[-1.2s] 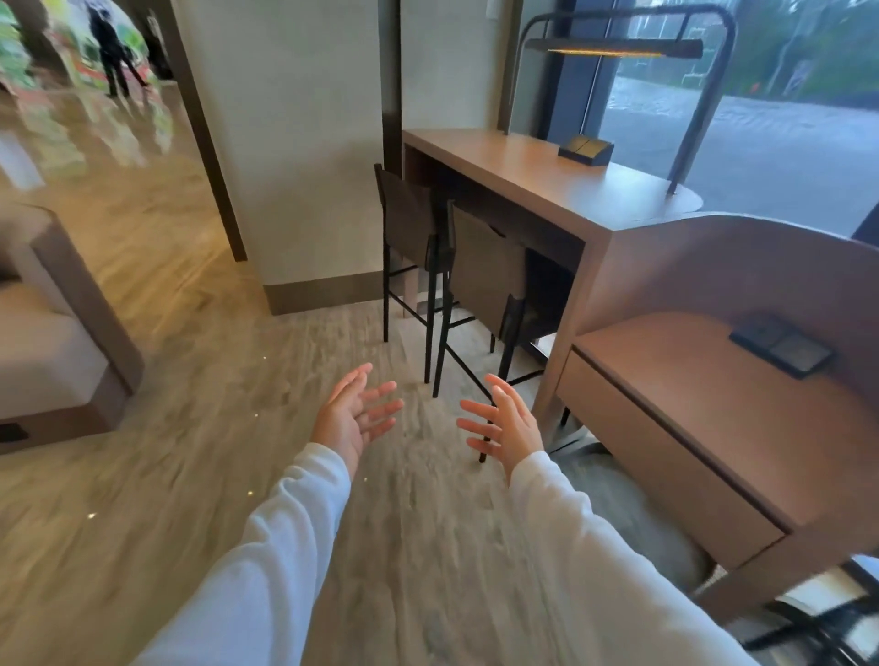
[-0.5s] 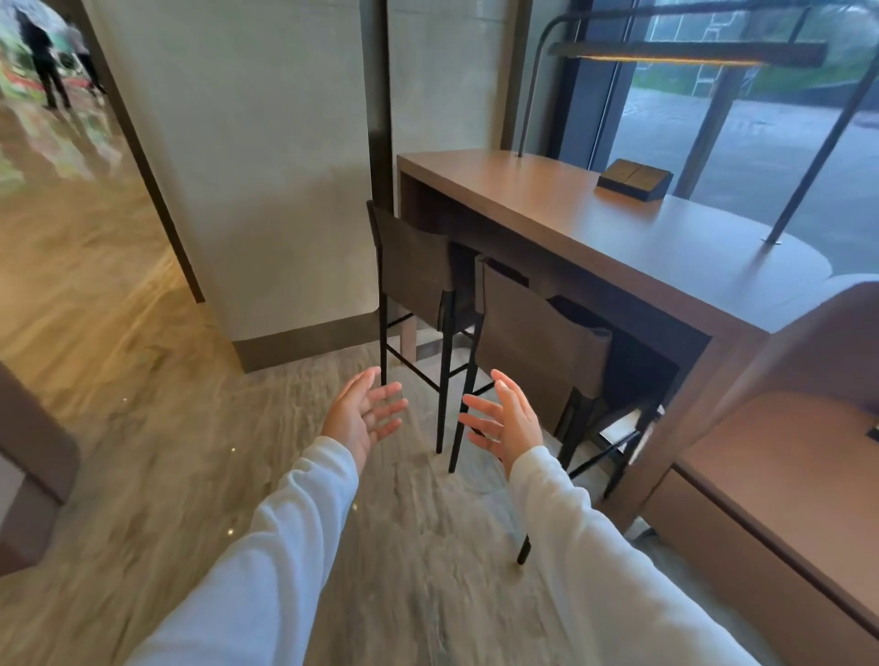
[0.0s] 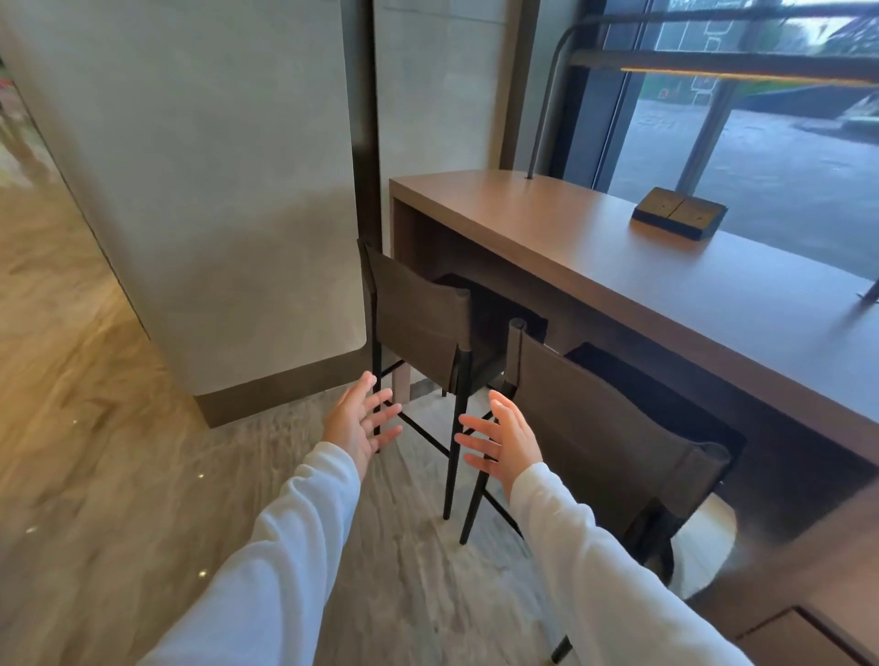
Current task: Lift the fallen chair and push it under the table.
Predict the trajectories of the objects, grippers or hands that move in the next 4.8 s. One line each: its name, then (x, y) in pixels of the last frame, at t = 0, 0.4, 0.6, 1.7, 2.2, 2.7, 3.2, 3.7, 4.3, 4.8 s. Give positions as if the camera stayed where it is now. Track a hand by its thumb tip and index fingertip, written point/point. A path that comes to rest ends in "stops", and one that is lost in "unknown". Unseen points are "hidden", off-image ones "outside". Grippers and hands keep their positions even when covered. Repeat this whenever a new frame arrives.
dark bar stool with brown backrest: (429, 336) (429, 336) (429, 336) (435, 328) (446, 324) (446, 323) (443, 321) stops
left hand: (368, 374)/(378, 378) (343, 287)/(352, 298) (354, 266)/(359, 278) (389, 265)/(387, 270) (403, 262)/(399, 258) (405, 262)/(399, 258) (409, 256)/(406, 260) (414, 269)/(416, 283) (417, 272)/(426, 290) (498, 307)/(498, 333)
right hand: (491, 398)/(487, 395) (432, 321)/(435, 327) (422, 300)/(434, 313) (433, 298)/(443, 299) (440, 291)/(451, 292) (444, 289)/(451, 289) (448, 281)/(452, 292) (445, 304)/(445, 308) (444, 327)/(450, 338) (538, 350)/(543, 369)

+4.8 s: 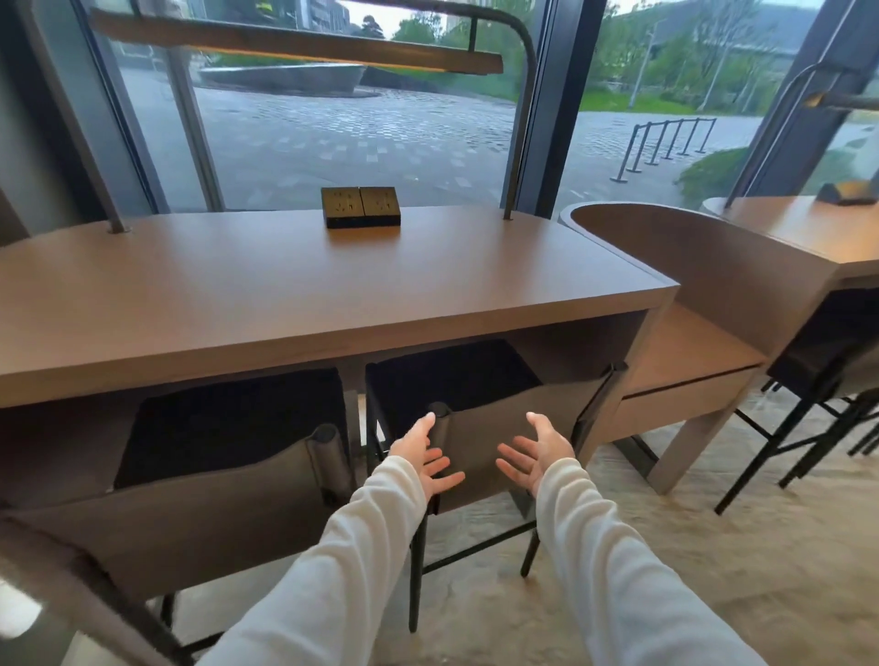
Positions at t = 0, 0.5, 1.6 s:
dark bar stool with brown backrest: (481, 433) (505, 425) (490, 427)
left hand: (440, 416)/(433, 438) (479, 398)/(477, 411) (457, 403)/(451, 419)
right hand: (520, 414)/(521, 423) (552, 373)/(557, 390) (535, 377)/(537, 393)

